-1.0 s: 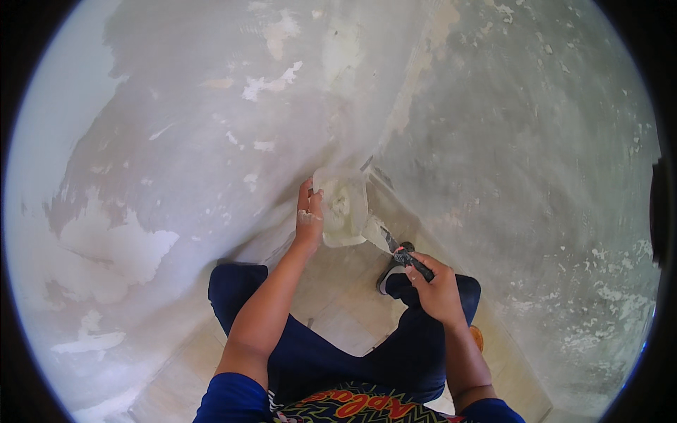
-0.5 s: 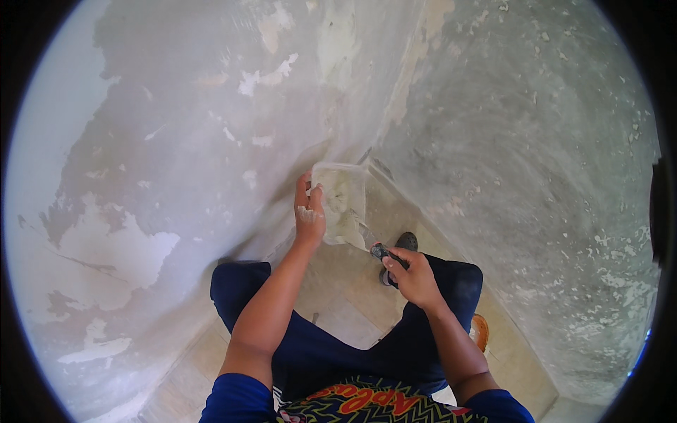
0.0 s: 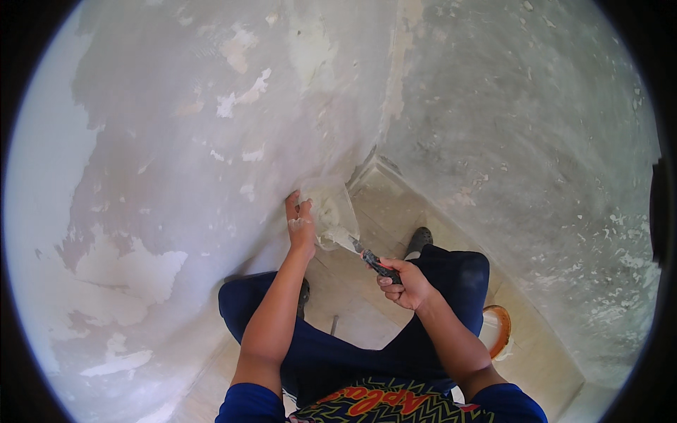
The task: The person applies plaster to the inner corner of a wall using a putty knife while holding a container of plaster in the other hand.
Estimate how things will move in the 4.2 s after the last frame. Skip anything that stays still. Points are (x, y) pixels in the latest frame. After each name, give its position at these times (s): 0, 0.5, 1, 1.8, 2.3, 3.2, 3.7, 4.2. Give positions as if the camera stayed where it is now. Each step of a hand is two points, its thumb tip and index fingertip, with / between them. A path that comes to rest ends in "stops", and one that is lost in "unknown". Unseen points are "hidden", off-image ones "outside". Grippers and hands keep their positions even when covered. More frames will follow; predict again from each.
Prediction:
clear plastic plaster container: (329, 215) (320, 236) (303, 252) (310, 249) (315, 246) (322, 244) (304, 262) (322, 243)
putty knife with black handle: (365, 255) (377, 199) (331, 175) (349, 204) (360, 194) (355, 193) (311, 177) (344, 200)
left hand: (308, 200)/(300, 192) (297, 222)/(309, 214) (284, 237)/(294, 232) (288, 237)/(300, 231) (293, 234)/(300, 226) (299, 230)/(304, 222) (285, 243)/(288, 239) (300, 231)/(305, 227)
right hand: (383, 259)/(371, 266) (388, 209)/(379, 212) (314, 192)/(326, 186) (355, 220)/(350, 218) (359, 211)/(359, 209) (358, 209)/(359, 210) (293, 197)/(303, 195) (348, 218)/(346, 211)

